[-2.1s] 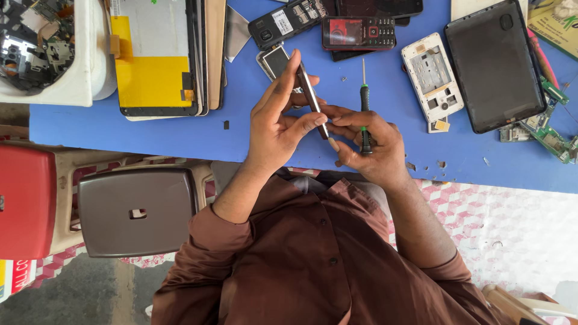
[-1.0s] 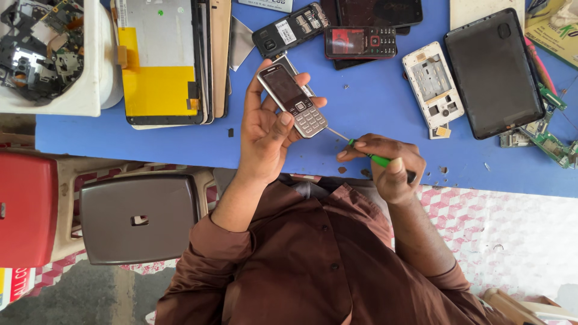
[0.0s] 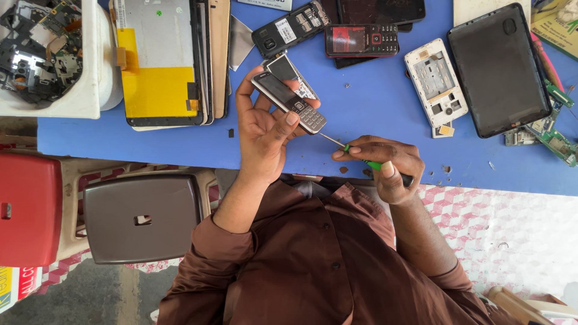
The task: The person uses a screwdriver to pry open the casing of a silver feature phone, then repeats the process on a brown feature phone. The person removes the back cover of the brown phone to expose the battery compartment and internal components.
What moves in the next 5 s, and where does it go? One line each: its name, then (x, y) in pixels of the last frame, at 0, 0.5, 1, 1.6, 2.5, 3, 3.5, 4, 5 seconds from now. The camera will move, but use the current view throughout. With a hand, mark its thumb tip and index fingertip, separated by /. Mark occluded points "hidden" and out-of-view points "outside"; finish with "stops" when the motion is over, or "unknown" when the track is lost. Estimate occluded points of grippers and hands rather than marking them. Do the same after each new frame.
silver and brown feature phone: (289, 103) (289, 104) (295, 105) (290, 102) (309, 116) (303, 115) (319, 117) (322, 118) (302, 108)
green and black screwdriver: (366, 159) (367, 159) (367, 170) (354, 169) (350, 165) (365, 156) (374, 136) (374, 134) (358, 160)
left hand: (296, 116)/(263, 67) (297, 118)/(264, 70) (305, 126)/(266, 70) (295, 115)/(262, 65) (320, 130)/(288, 76) (320, 132)/(279, 84) (329, 126)/(302, 76) (332, 127)/(307, 74) (313, 117)/(277, 77)
right hand: (387, 165)/(354, 153) (384, 161)/(355, 152) (360, 157)/(347, 150) (336, 158)/(334, 151) (340, 147)/(337, 126) (339, 161)/(345, 140) (341, 146)/(347, 132) (344, 144)/(347, 132) (343, 153)/(346, 141)

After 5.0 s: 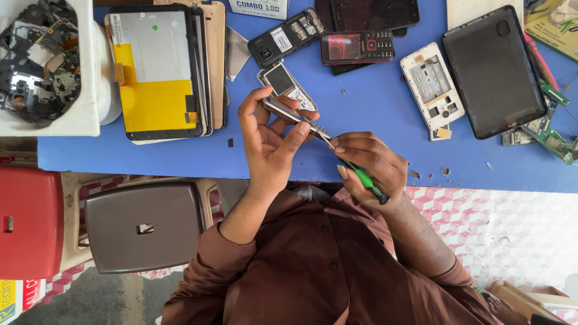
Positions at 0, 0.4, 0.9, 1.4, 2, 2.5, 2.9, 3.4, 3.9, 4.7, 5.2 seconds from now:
silver and brown feature phone: (296, 118) (295, 119) (296, 120) (298, 117) (292, 113) (306, 128) (298, 123) stops
green and black screwdriver: (354, 168) (352, 171) (353, 172) (357, 172) (343, 173) (352, 176) (352, 180) (346, 179) stops
left hand: (307, 127)/(270, 88) (307, 126)/(271, 91) (310, 127)/(270, 82) (316, 134)/(261, 78) (311, 131)/(257, 80) (324, 144)/(276, 92) (316, 139)/(264, 88) (313, 136)/(266, 84) (315, 136)/(272, 85) (317, 134)/(280, 89) (317, 134)/(286, 93)
right hand: (339, 161)/(341, 150) (339, 162)/(336, 153) (341, 160)/(340, 150) (345, 157)/(342, 151) (332, 158)/(330, 147) (341, 159)/(345, 149) (343, 159)/(339, 155) (338, 160)/(332, 153) (330, 155)/(329, 150) (332, 156)/(329, 147) (332, 155)/(328, 145)

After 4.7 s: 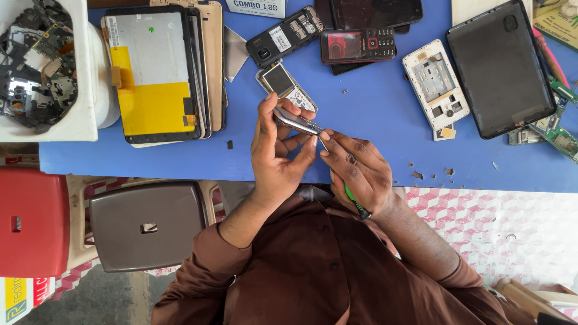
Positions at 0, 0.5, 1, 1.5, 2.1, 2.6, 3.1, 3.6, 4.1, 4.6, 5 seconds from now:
silver and brown feature phone: (297, 122) (297, 123) (298, 125) (299, 131) (300, 130) (306, 133) (327, 160) (302, 137) (304, 137) (307, 133) (308, 117)
green and black screwdriver: (343, 179) (342, 179) (344, 179) (349, 180) (351, 182) (349, 185) (356, 172) (379, 157) (374, 151) (380, 145) (379, 138)
left hand: (316, 136)/(277, 92) (316, 136)/(283, 96) (316, 136)/(286, 99) (317, 147)/(288, 106) (309, 139)/(288, 105) (313, 140)/(298, 113) (338, 169)/(335, 149) (303, 141)/(269, 93) (312, 149)/(263, 97) (318, 149)/(268, 90) (322, 138)/(282, 85)
right hand: (331, 160)/(328, 150) (332, 158)/(326, 148) (331, 157)/(323, 147) (338, 164)/(339, 154) (339, 166)/(335, 154) (338, 164)/(331, 151) (346, 153)/(343, 139) (358, 160)/(356, 140) (342, 158)/(348, 149) (346, 162)/(349, 151) (340, 153)/(352, 130)

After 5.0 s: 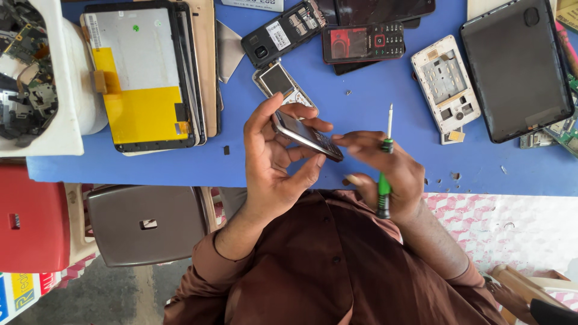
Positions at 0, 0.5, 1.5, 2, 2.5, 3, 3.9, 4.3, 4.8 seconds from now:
silver and brown feature phone: (307, 135) (307, 121) (306, 124) (303, 126) (305, 127) (307, 128) (303, 130) (317, 143) (307, 133)
green and black screwdriver: (387, 161) (376, 166) (367, 173) (366, 176) (370, 179) (371, 177) (363, 179) (378, 169) (373, 176)
left hand: (323, 156)/(278, 101) (323, 137)/(285, 99) (314, 138)/(279, 102) (314, 139)/(279, 110) (316, 140)/(280, 111) (320, 142)/(284, 108) (317, 142)/(280, 128) (332, 153)/(299, 139) (320, 145)/(284, 132)
right hand: (342, 176)/(356, 149) (362, 153)/(369, 140) (344, 177)/(351, 155) (345, 179)/(351, 156) (352, 174)/(356, 158) (352, 167)/(355, 156) (341, 168)/(344, 158) (366, 159)/(361, 146) (354, 172)/(356, 157)

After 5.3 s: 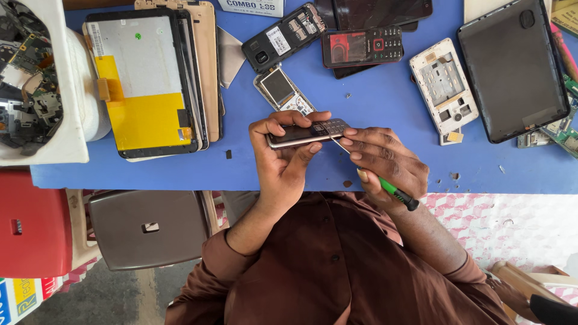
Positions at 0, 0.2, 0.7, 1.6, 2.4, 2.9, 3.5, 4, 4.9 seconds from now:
silver and brown feature phone: (308, 133) (308, 133) (307, 132) (306, 130) (306, 130) (308, 130) (314, 134) (233, 200) (365, 170)
green and black screwdriver: (374, 174) (375, 175) (373, 175) (370, 171) (369, 171) (369, 171) (395, 176) (426, 151) (434, 174)
left hand: (319, 143)/(286, 132) (318, 144)/(287, 131) (317, 143)/(285, 131) (319, 139)/(287, 131) (319, 139)/(286, 131) (320, 139)/(287, 129) (324, 146)/(292, 133) (241, 214)/(197, 182) (343, 190)/(338, 156)
right hand: (360, 163)/(357, 156) (363, 162)/(357, 156) (356, 162)/(353, 155) (346, 157)/(347, 148) (344, 158)/(346, 148) (340, 157)/(344, 148) (397, 178)/(372, 151) (409, 156)/(406, 136) (376, 184)/(393, 164)

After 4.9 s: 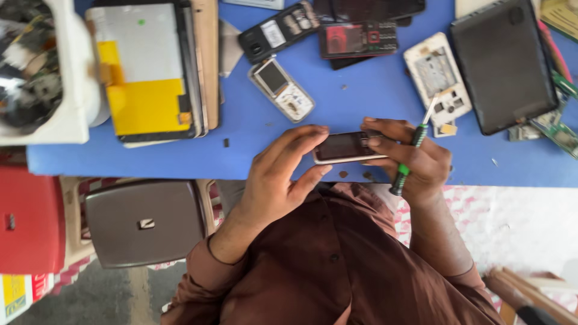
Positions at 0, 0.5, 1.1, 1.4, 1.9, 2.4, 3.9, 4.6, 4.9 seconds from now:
silver and brown feature phone: (350, 146) (349, 136) (348, 136) (350, 137) (353, 136) (349, 138) (338, 150) (336, 131) (327, 130)
green and black screwdriver: (415, 146) (403, 139) (406, 131) (408, 130) (411, 126) (404, 127) (379, 131) (400, 145) (391, 147)
left hand: (331, 167)/(325, 132) (340, 152)/(345, 132) (330, 152)/(318, 133) (327, 152)/(321, 132) (318, 144)/(324, 135) (313, 148)/(323, 138) (331, 149)/(334, 139) (325, 139)/(315, 106) (326, 137)/(303, 90)
right hand: (362, 161)/(376, 140) (367, 148)/(375, 132) (363, 151)/(377, 135) (365, 148)/(379, 133) (369, 137)/(381, 124) (360, 137)/(373, 122) (355, 139)/(353, 132) (356, 153)/(367, 139) (357, 156)/(360, 148)

